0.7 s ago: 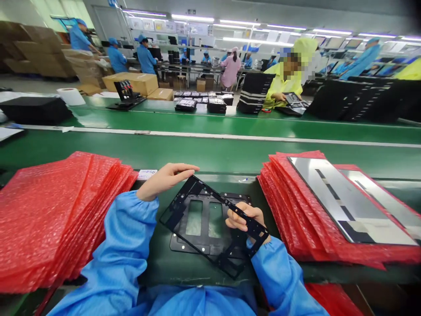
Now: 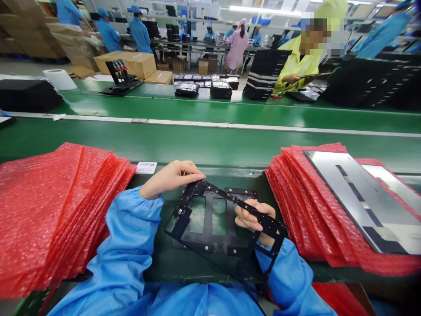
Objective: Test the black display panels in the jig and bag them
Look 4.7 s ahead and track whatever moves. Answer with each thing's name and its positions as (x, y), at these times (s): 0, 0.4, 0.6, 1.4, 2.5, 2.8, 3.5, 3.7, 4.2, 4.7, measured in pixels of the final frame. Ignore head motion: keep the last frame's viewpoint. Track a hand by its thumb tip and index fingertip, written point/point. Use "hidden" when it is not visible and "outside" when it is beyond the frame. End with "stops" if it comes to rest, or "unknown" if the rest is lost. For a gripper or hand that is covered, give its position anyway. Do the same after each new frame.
black plastic tablet frame: (222, 230) (223, 230) (223, 230) (226, 231) (224, 206) (228, 175) (216, 169) (211, 166) (214, 153) (235, 169)
left hand: (205, 177)/(206, 179) (206, 178)/(205, 180) (206, 179)/(203, 182) (209, 178)/(203, 182) (192, 162)/(195, 150) (221, 189)/(228, 164) (162, 139)/(209, 142) (153, 135)/(199, 138) (229, 207)/(233, 163) (246, 231)/(253, 203)
right hand: (256, 208)/(247, 217) (256, 209)/(246, 217) (256, 209)/(245, 217) (258, 211)/(248, 218) (264, 210)/(251, 211) (243, 217)/(230, 204) (212, 213)/(207, 203) (212, 211)/(207, 202) (239, 202)/(230, 182) (271, 204)/(247, 185)

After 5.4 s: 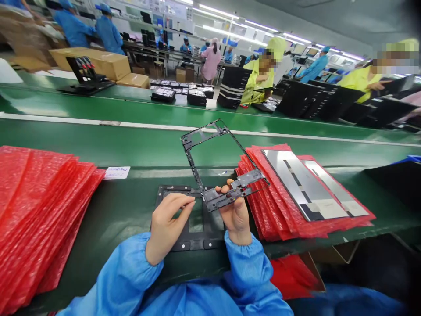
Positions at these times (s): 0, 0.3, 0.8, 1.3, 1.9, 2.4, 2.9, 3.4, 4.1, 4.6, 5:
black plastic tablet frame: (220, 163) (220, 163) (217, 164) (217, 165) (215, 167) (212, 166) (201, 170) (211, 170) (179, 194) (166, 186) (166, 192)
left hand: (191, 203)/(194, 201) (195, 203)/(197, 187) (195, 208)/(194, 188) (196, 207)/(193, 190) (195, 209)/(194, 192) (191, 205)/(192, 192) (173, 193)/(188, 185) (159, 183)/(184, 180) (129, 178)/(159, 182) (112, 182)/(141, 175) (118, 182)/(148, 179)
right hand: (241, 199)/(231, 182) (234, 207)/(228, 187) (228, 212)/(222, 191) (228, 215)/(222, 192) (228, 212)/(222, 192) (227, 211)/(221, 191) (225, 205)/(218, 189) (250, 192)/(236, 184) (231, 188)/(218, 190) (226, 192)/(228, 182) (213, 201)/(216, 182)

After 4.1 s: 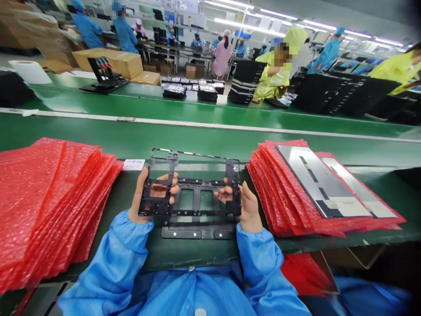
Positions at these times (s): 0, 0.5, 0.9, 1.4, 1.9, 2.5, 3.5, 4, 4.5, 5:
black plastic tablet frame: (193, 184) (180, 177) (180, 183) (176, 193) (175, 192) (175, 193) (178, 190) (178, 195) stops
left hand: (147, 168)/(174, 173) (131, 172)/(157, 166) (137, 171)/(163, 170) (143, 183)/(165, 182) (140, 184)/(164, 182) (142, 184)/(165, 182) (136, 185)/(160, 182) (136, 185)/(162, 184) (139, 184)/(164, 186) (141, 183)/(161, 186)
right hand: (243, 182)/(230, 183) (238, 184)/(241, 175) (224, 194)/(228, 175) (219, 216)/(213, 207) (218, 210)/(213, 203) (218, 208)/(212, 204) (220, 204)/(220, 196) (219, 211)/(221, 199) (218, 217)/(217, 203) (220, 220)/(217, 206)

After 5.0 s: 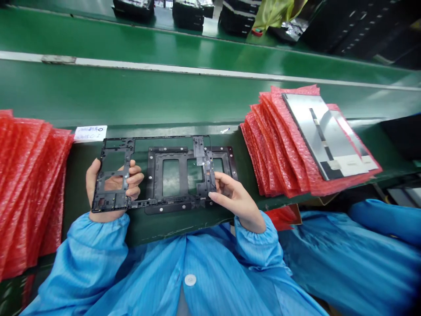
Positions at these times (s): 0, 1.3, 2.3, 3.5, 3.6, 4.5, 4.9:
black plastic tablet frame: (156, 172) (158, 173) (157, 171) (158, 173) (158, 173) (159, 176) (196, 153)
left hand: (97, 160)/(130, 161) (104, 160)/(131, 160) (93, 160)/(132, 158) (95, 161)/(127, 162) (93, 161)/(126, 161) (94, 160)/(124, 163) (77, 160)/(110, 153)
right hand: (210, 194)/(206, 178) (210, 198)/(207, 181) (210, 190)/(205, 173) (212, 204)/(207, 180) (212, 203)/(207, 179) (224, 199)/(197, 187) (234, 224)/(209, 179)

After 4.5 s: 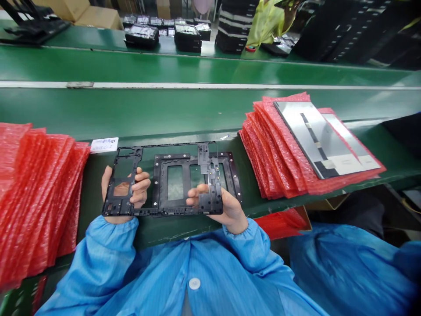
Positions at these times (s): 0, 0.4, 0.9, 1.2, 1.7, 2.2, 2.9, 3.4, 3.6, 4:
black plastic tablet frame: (164, 179) (196, 157) (225, 150) (231, 146) (235, 144) (233, 147) (250, 154) (243, 154) (243, 154) (239, 156)
left hand: (109, 167)/(135, 169) (96, 167)/(123, 161) (196, 205)/(201, 193) (197, 209)/(202, 196) (197, 210)/(204, 195) (198, 204)/(205, 192) (208, 205)/(216, 188) (207, 206)/(206, 182) (208, 204)/(207, 182) (207, 205)/(211, 184)
right hand: (223, 198)/(198, 189) (231, 218)/(209, 179) (217, 216)/(218, 170) (221, 222)/(223, 172) (220, 223)/(224, 173) (220, 217)/(225, 175) (225, 224)/(232, 181) (224, 224)/(229, 182) (225, 223)/(229, 183) (232, 221)/(231, 180)

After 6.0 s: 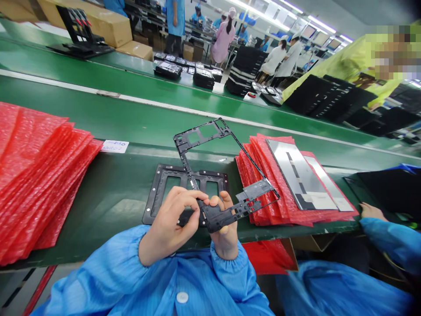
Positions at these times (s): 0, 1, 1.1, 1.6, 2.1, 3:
black plastic tablet frame: (222, 173) (212, 166) (212, 166) (211, 167) (205, 178) (199, 202)
right hand: (225, 230)/(223, 194) (219, 226)/(213, 192) (218, 226)/(213, 192) (217, 224)/(212, 191) (241, 221)/(226, 196) (255, 224)/(234, 204)

